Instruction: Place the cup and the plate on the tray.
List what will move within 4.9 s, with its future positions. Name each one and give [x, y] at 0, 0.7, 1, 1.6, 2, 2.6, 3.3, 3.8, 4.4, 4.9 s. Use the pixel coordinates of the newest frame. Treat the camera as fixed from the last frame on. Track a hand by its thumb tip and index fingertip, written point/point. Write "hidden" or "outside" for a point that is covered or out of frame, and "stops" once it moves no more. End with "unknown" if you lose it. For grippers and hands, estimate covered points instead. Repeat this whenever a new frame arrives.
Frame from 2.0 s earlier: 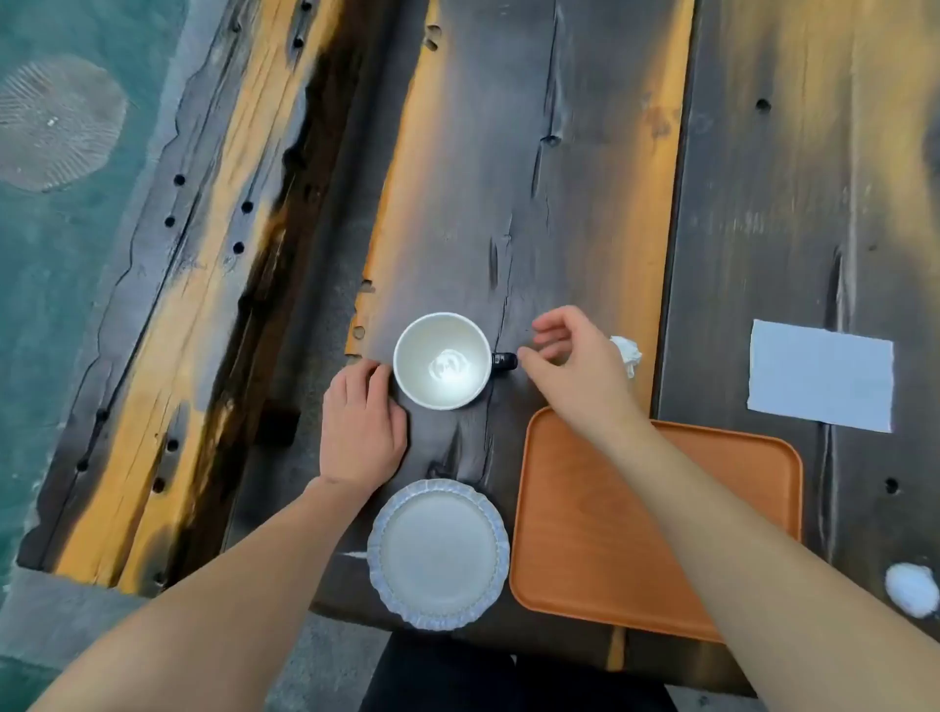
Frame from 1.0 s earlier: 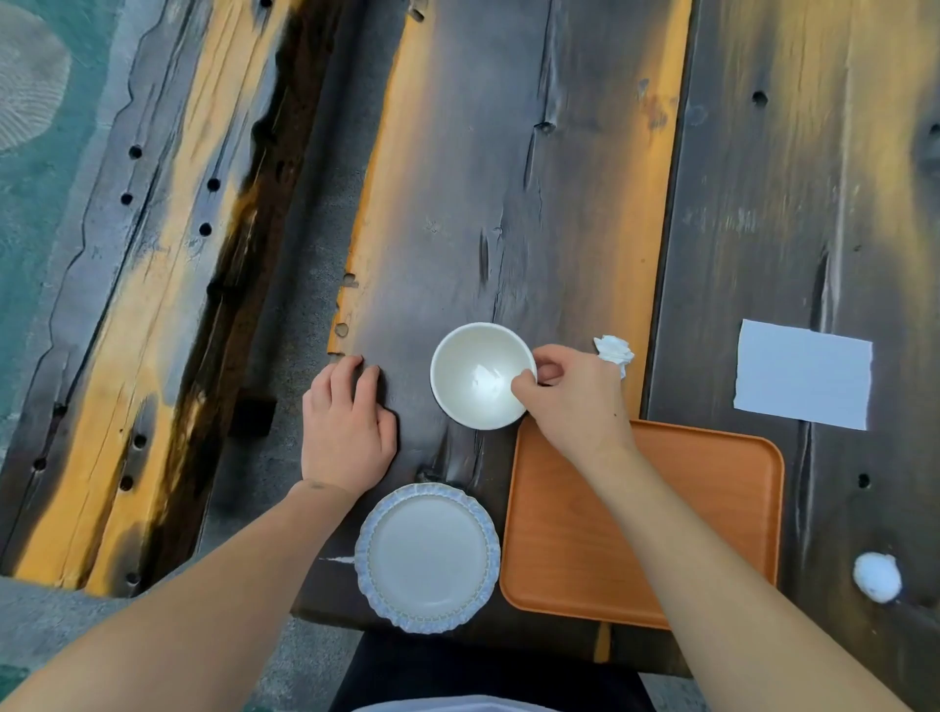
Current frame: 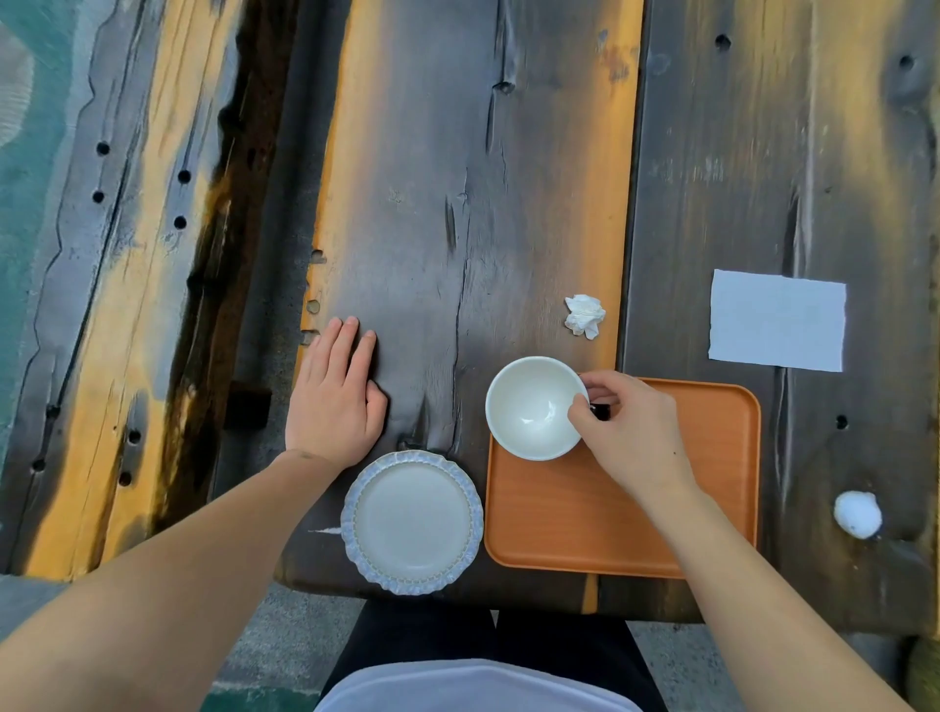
plate with blue patterned rim: [411, 523] [411, 523] [411, 523] [407, 526] [428, 543] [562, 520] stops
left hand: [370, 379]/[362, 335] [372, 379]/[362, 335] [371, 379]/[362, 336] [373, 380]/[364, 334] [371, 381]/[363, 335] [371, 383]/[361, 337] [371, 383]/[360, 337] [396, 397]/[381, 357] [420, 423]/[401, 378] [419, 423]/[401, 378]
right hand: [578, 402]/[569, 385] [565, 434]/[588, 401] [464, 512]/[473, 486] [455, 499]/[454, 492] [485, 528]/[472, 525] [617, 512]/[611, 499] [616, 502]/[618, 475] [613, 501]/[617, 475] [648, 447]/[658, 409] [648, 472]/[663, 429]

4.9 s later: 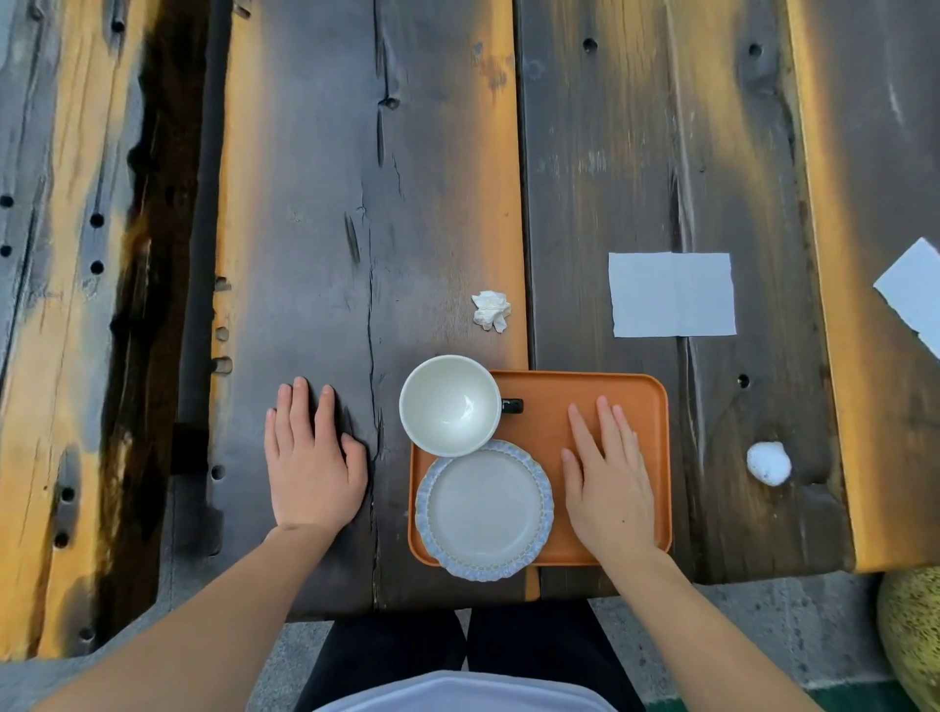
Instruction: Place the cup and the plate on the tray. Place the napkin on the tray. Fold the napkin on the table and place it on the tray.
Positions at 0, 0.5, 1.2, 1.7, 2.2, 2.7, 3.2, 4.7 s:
crumpled white tissue: [491, 310] [490, 309] [542, 353] [550, 392] [546, 397] [538, 410] stops
left hand: [341, 435]/[320, 393] [343, 434]/[320, 394] [342, 434]/[318, 394] [340, 435]/[317, 395] [340, 435]/[317, 393] [342, 434]/[318, 394] [341, 436]/[318, 397] outside
right hand: [570, 452]/[580, 409] [490, 326]/[499, 295] [546, 370]/[544, 355] [553, 406]/[551, 389] [550, 415]/[548, 399] [540, 429]/[540, 408] [545, 432]/[552, 394] outside

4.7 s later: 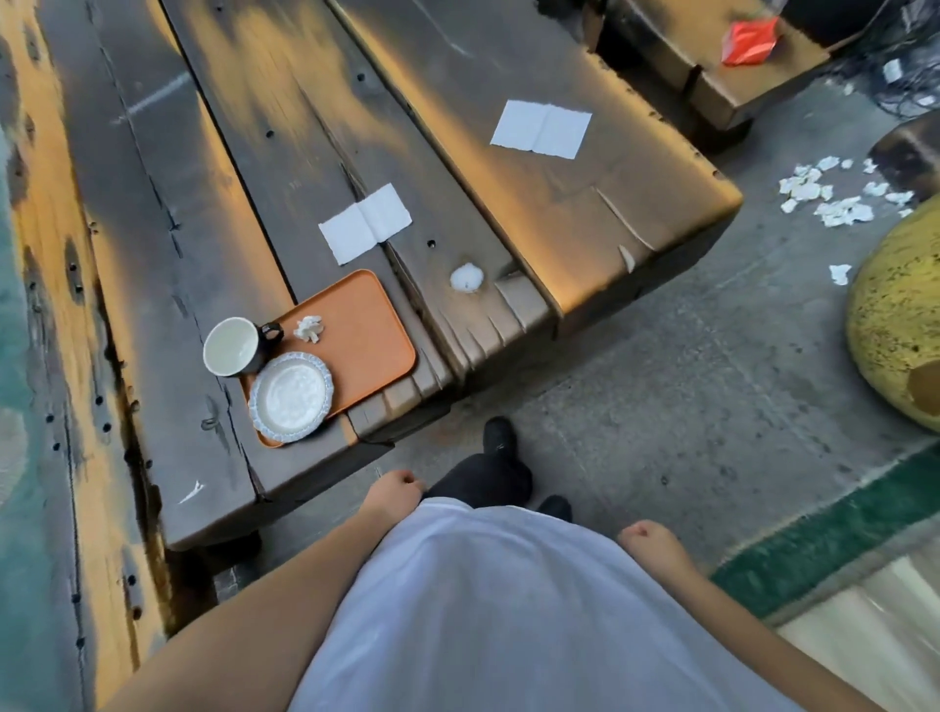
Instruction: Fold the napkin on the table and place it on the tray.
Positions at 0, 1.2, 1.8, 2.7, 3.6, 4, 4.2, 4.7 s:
white paper napkin: [366, 223] [366, 223] [367, 220] [369, 225] [373, 227] [362, 236] [349, 254] [342, 361]
white paper napkin: [540, 129] [540, 129] [536, 124] [535, 138] [521, 155] [481, 183] [453, 207] [430, 316]
left hand: [417, 483]/[421, 491] [402, 270]/[403, 279] [362, 212]/[352, 220] [364, 216]/[361, 225] [356, 218]/[338, 219] [343, 227]/[357, 235] [322, 245]/[334, 251] [320, 357]/[321, 358]
right hand: [628, 544]/[638, 550] [567, 187]/[572, 183] [531, 118]/[546, 119] [536, 119]/[540, 127] [529, 133]/[531, 131] [488, 163]/[486, 165] [447, 188]/[448, 190] [421, 295]/[430, 305]

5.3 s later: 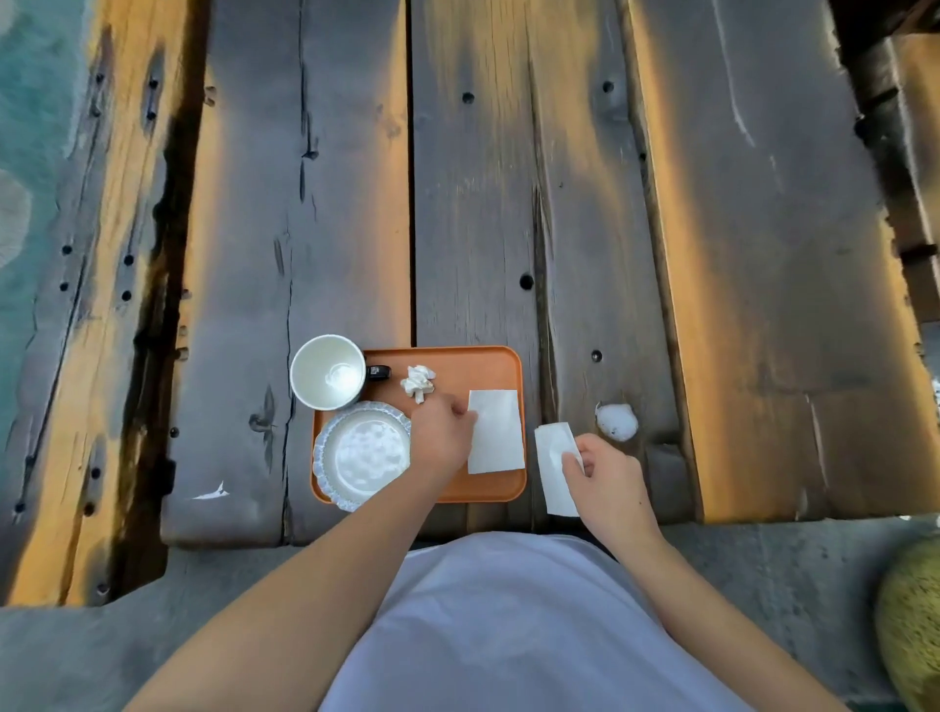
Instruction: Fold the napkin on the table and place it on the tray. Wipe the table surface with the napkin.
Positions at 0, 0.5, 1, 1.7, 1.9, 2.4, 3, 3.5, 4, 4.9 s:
white paper napkin: [558, 468] [540, 457] [464, 435] [470, 431] [466, 432] [468, 431] [684, 363] [629, 414] [623, 417] [621, 363]
left hand: [466, 407]/[463, 412] [451, 406]/[445, 415] [449, 298]/[447, 291] [468, 278]/[471, 250] [468, 278]/[470, 249] [470, 278]/[470, 247] [492, 273]/[480, 250] [484, 274]/[478, 250] stops
right hand: [570, 453]/[572, 467] [553, 444]/[559, 461] [480, 422]/[483, 428] [489, 412]/[502, 410] [486, 406]/[499, 407] [488, 414]/[494, 423] [707, 365]/[702, 365] [617, 433]/[611, 423] [588, 444]/[610, 410] [637, 366]/[632, 361]

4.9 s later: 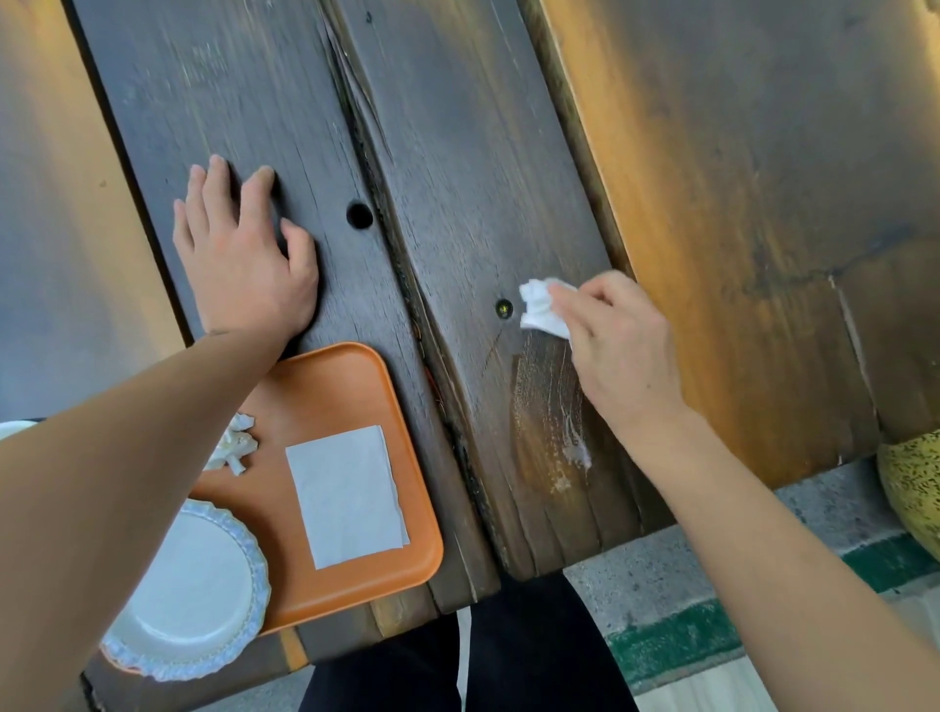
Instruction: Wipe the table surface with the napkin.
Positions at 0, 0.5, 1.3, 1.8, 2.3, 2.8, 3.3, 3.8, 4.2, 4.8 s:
white paper napkin: [546, 307] [598, 395] [541, 320] [549, 254] [575, 307] [574, 292] [546, 499] [577, 561] [597, 423] [532, 543]
left hand: [279, 228]/[258, 180] [278, 230]/[257, 178] [276, 229]/[258, 178] [276, 231]/[256, 177] [282, 229]/[258, 172] [288, 229]/[255, 160] stops
right hand: [571, 307]/[563, 299] [639, 404]/[590, 374] [542, 357]/[539, 333] [561, 268]/[548, 248] [589, 303]/[562, 308] [592, 291]/[559, 295] [578, 501]/[535, 509] [615, 571]/[569, 579] [620, 437]/[582, 415] [559, 551]/[524, 548]

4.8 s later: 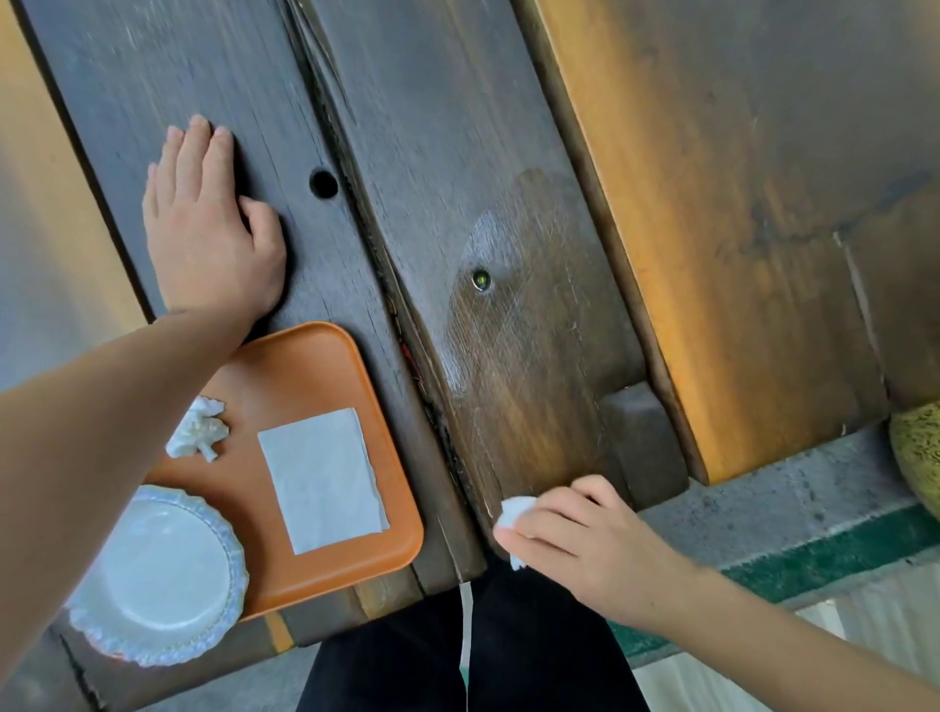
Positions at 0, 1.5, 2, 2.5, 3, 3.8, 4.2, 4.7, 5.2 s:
white paper napkin: [515, 523] [546, 329] [552, 245] [548, 215] [495, 236] [476, 530] [487, 437] [489, 476] [555, 302]
right hand: [543, 530]/[508, 528] [561, 349]/[558, 332] [561, 258]/[572, 251] [587, 204]/[567, 196] [524, 217]/[506, 217] [488, 520]/[480, 517] [499, 422]/[498, 419] [501, 486]/[508, 486] [578, 305]/[567, 302]

